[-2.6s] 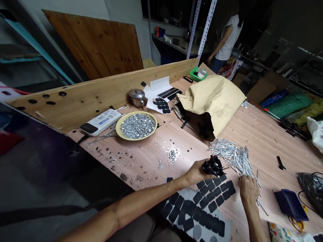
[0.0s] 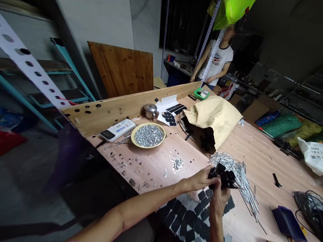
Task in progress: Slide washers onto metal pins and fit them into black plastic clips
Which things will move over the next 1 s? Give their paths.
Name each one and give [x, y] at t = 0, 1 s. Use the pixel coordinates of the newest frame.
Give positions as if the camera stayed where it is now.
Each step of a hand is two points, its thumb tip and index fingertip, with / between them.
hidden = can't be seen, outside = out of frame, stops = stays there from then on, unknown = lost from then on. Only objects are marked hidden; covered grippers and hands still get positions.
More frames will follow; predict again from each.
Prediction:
left hand: [221, 181]/[217, 176] [217, 185]/[223, 169]
right hand: [216, 175]/[217, 174] [209, 177]/[214, 174]

